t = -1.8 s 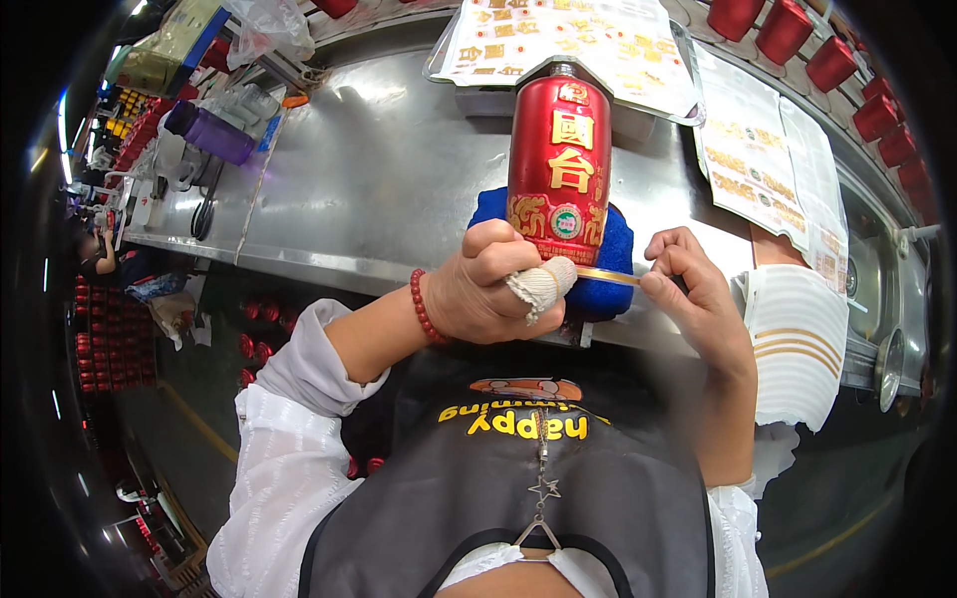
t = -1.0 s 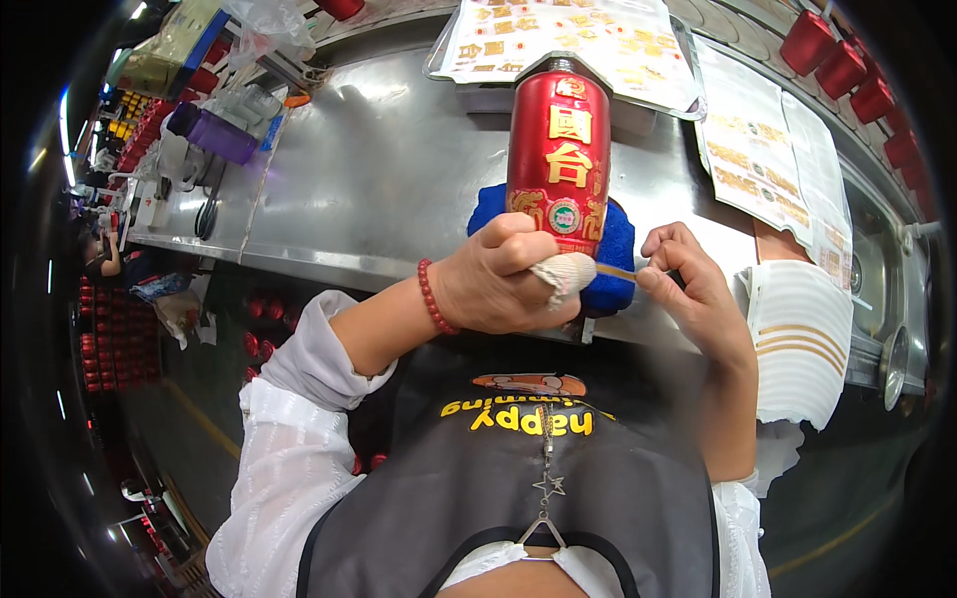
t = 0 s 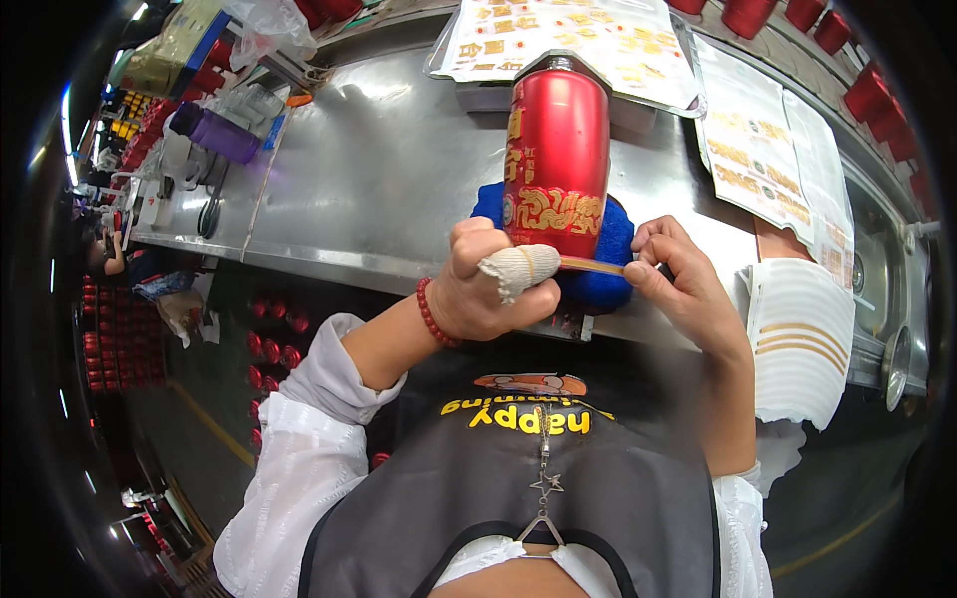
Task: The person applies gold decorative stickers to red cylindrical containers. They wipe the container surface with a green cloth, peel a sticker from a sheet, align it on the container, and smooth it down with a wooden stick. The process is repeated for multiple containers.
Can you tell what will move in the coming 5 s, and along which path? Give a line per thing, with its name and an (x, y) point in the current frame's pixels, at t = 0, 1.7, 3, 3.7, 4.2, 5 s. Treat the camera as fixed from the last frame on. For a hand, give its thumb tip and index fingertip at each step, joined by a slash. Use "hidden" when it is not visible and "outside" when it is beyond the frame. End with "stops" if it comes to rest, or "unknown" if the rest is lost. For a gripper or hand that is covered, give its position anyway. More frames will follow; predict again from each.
thin gold strip sticker: (586, 265) (579, 264) (547, 257) (550, 259) stops
left hand: (529, 287)/(545, 293) (537, 282)/(556, 290) (541, 264)/(504, 180) (567, 250)/(500, 153) (559, 247)/(502, 157) (513, 291)/(526, 254)
right hand: (625, 272)/(642, 273) (607, 267)/(626, 268) (603, 302)/(603, 254) (597, 305)/(578, 261) (596, 304)/(577, 261) (604, 300)/(581, 261)

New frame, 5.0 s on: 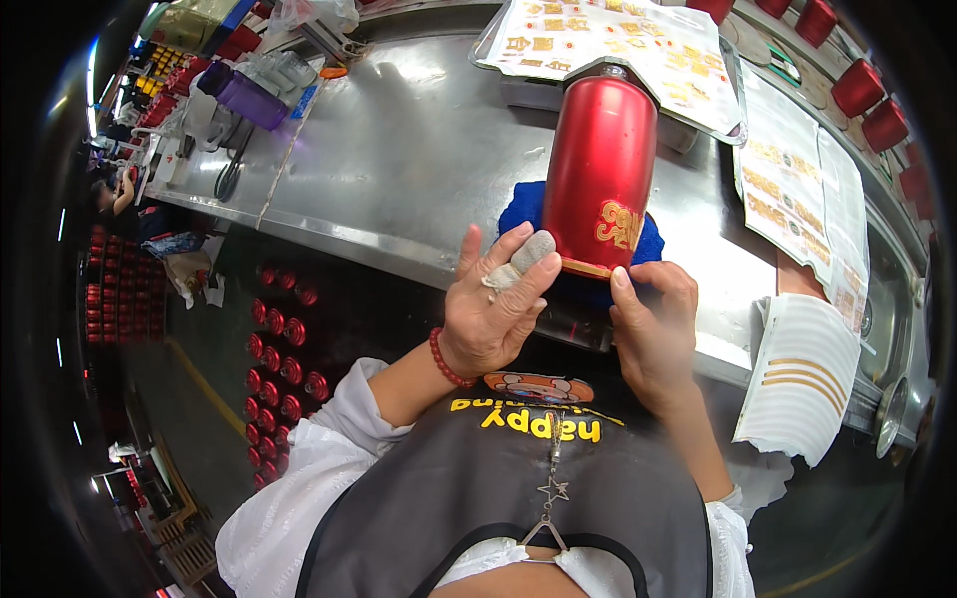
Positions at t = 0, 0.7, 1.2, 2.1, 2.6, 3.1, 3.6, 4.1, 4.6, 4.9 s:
thin gold strip sticker: (585, 269) (578, 265) (597, 265) (574, 265) (579, 265) (576, 268) (571, 275) stops
dark green squeegee: hidden (629, 277) (637, 282) (635, 292) (675, 254) (656, 249) (633, 177) stops
gold square character sticker: hidden hidden hidden hidden hidden hidden hidden (859, 312) (860, 317) (876, 297)
left hand: (538, 294)/(556, 259) (563, 274)/(592, 236) (596, 271)/(604, 191) (585, 271)/(563, 181) (583, 275)/(541, 170) (575, 272)/(533, 173) (576, 279)/(558, 178) (570, 282)/(540, 174) unknown
right hand: (624, 313)/(609, 272) (645, 259)/(653, 224) (643, 264)/(645, 240) (643, 272)/(645, 250) (667, 247)/(684, 227) (662, 221)/(669, 210) (841, 263)/(832, 237) (859, 300)/(855, 315) (865, 312)/(858, 323) (881, 293)/(881, 300)

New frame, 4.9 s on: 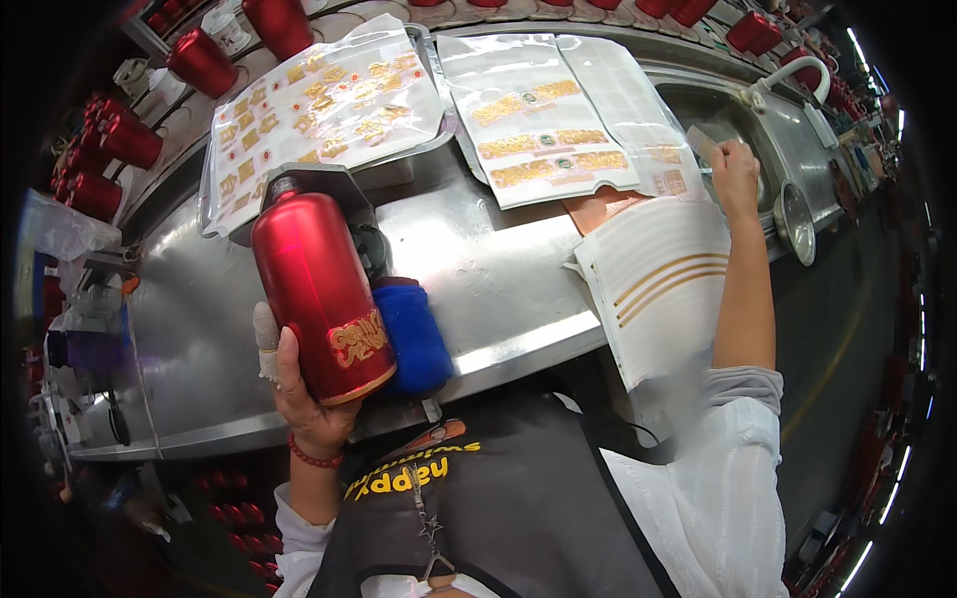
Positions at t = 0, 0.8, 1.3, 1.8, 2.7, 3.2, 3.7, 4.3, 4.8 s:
thin gold strip sticker: (359, 390) (370, 387) (370, 371) (377, 372) (360, 386) (363, 385) (361, 385) (356, 383) (366, 383)
gold square character sticker: (704, 147) (549, 185) (322, 278) (308, 284) (325, 273) (327, 271) (325, 271) (317, 267) (328, 269)
left hand: (371, 389)/(276, 324) (383, 373)/(286, 313) (395, 364)/(280, 301) (395, 373)/(288, 300) (304, 282)/(278, 235) (307, 278)/(278, 235) (296, 283)/(279, 233) (255, 273)/(284, 222) (307, 284)/(284, 228)
right hand: (707, 140)/(712, 145) (507, 83)/(514, 73) (305, 221)/(303, 217) (343, 275)/(302, 244) (354, 306)/(314, 253) (356, 312)/(322, 251) (360, 312)/(322, 253) (365, 296)/(327, 241) unknown

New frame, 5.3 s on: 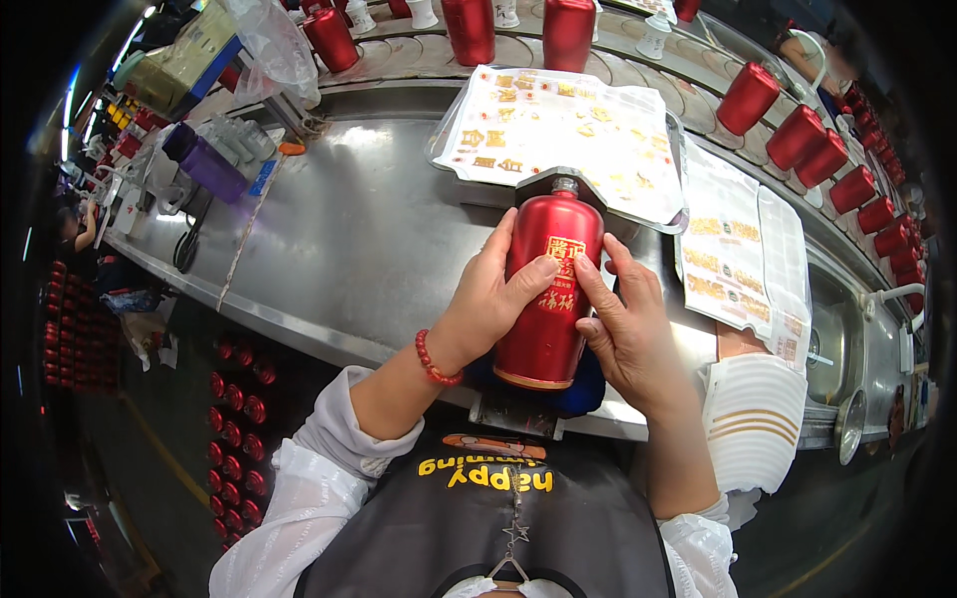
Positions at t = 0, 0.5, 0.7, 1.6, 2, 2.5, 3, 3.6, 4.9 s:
red bottle with gold lettering: (549, 287) (549, 285) (550, 287) (550, 288) (548, 291) (544, 292) (489, 345) (281, 432) hidden
dark green squeegee: hidden (585, 255) (571, 310) (575, 218) (556, 281) hidden hidden hidden hidden
gold square character sticker: (562, 274) (564, 269) (564, 267) (566, 273) (568, 263) (561, 291) (520, 352) hidden hidden
plain red embossed bottle: hidden hidden hidden hidden hidden (604, 50) (604, 50) (752, 124) (528, 350)
left hand: (549, 257)/(533, 212) (528, 255)/(517, 206) (506, 263)/(490, 187) (533, 382)/(491, 292) (511, 392)/(501, 286) (541, 181)/(568, 210) (460, 239)/(475, 240) (258, 424)/(252, 424) (549, 302)/(557, 242)
right hand: (575, 322)/(576, 260) (594, 288)/(596, 264) (564, 306)/(568, 283) (556, 253)/(570, 243) (566, 297)/(568, 285) (661, 58)/(658, 45) (683, 27)/(680, 32) (773, 94)/(768, 89) (639, 214)/(605, 221)

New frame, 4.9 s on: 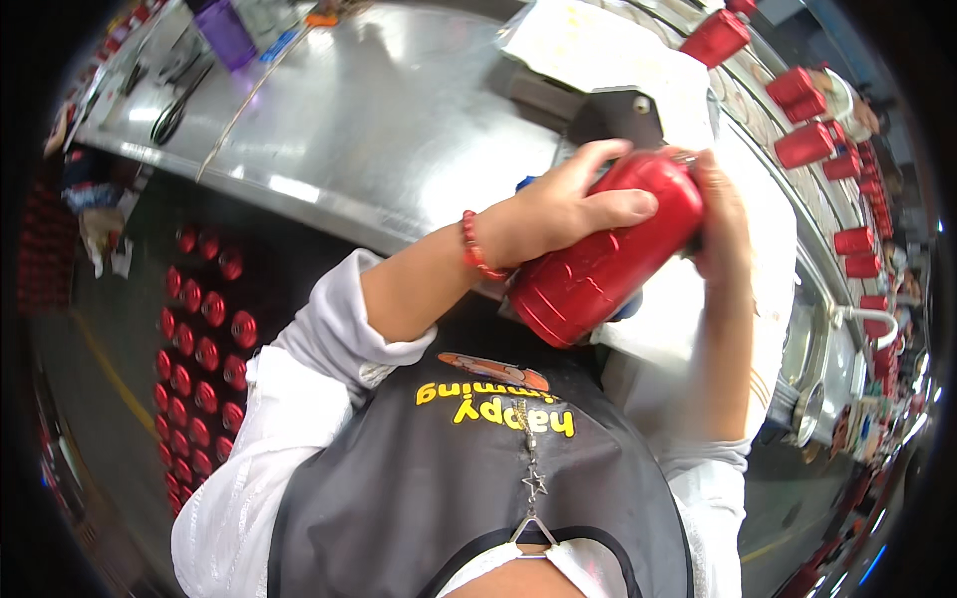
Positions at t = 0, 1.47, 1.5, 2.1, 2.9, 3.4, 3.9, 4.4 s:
red bottle with gold lettering: hidden (239, 329) (233, 331) (260, 343) (266, 338) (268, 331) (275, 329) (283, 325)
thin gold strip sticker: hidden hidden hidden (328, 328) (339, 324) (341, 302) (350, 300) (356, 295)
plain red embossed bottle: (606, 247) (598, 185) stops
left hand: (642, 201)/(629, 158) (234, 327)/(225, 328) (229, 327)/(220, 329) (184, 340)/(195, 334) (184, 341)/(196, 326) (192, 362)/(195, 338) (195, 360)/(200, 335) (203, 361)/(206, 336)
right hand: (706, 158)/(669, 156) (417, 317)/(398, 297) (400, 315)/(382, 297) (366, 341)/(336, 323) (365, 338)/(346, 318) (349, 317)/(344, 303) (363, 300)/(349, 301) (362, 304)/(362, 303)

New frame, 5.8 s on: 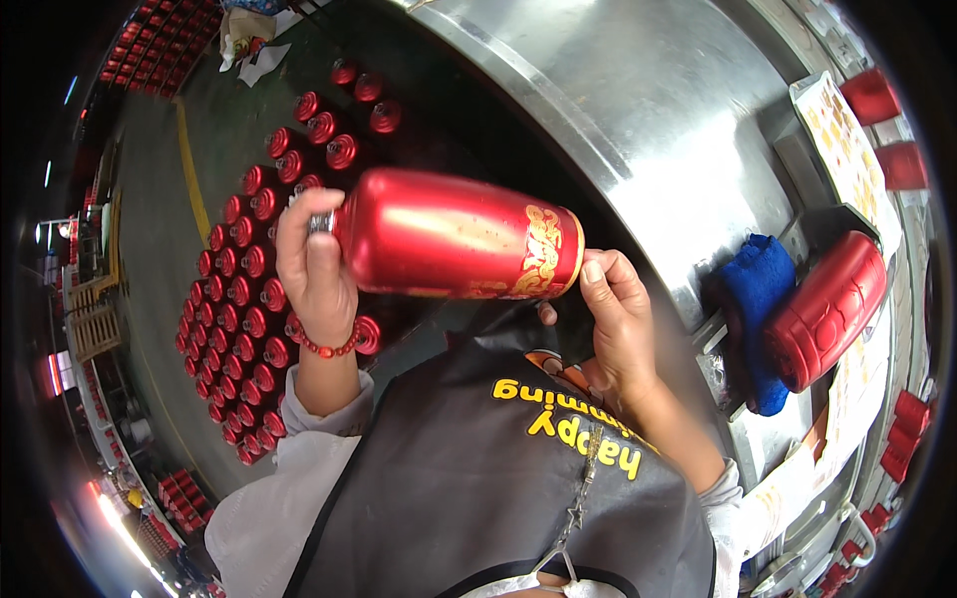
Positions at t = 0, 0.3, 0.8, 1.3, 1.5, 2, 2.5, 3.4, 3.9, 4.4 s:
red bottle with gold lettering: (459, 235) (468, 210) (523, 229) (509, 237) (512, 236) (508, 237) (504, 232) (522, 230) (517, 228) (439, 201)
thin gold strip sticker: (577, 254) (564, 273) (571, 312) (556, 323) (560, 319) (555, 324) (559, 328) (570, 330) (566, 321) hidden
left hand: (315, 232)/(323, 189) (350, 149)/(382, 135) (464, 128)/(484, 132) (455, 133)/(476, 137) (454, 127)/(479, 133) (454, 124)/(476, 129) (430, 111)/(467, 110) (467, 96)/(491, 105) (468, 102)/(486, 117) (391, 145)/(395, 141)
right hand: (589, 259)/(570, 262) (591, 268)/(568, 268) (586, 293)/(581, 334) (577, 314)/(550, 348) (577, 312)/(555, 345) (567, 329)/(548, 345) (568, 332)/(545, 327) (592, 323)/(561, 339) (580, 331)/(562, 337) (584, 309)/(567, 308)

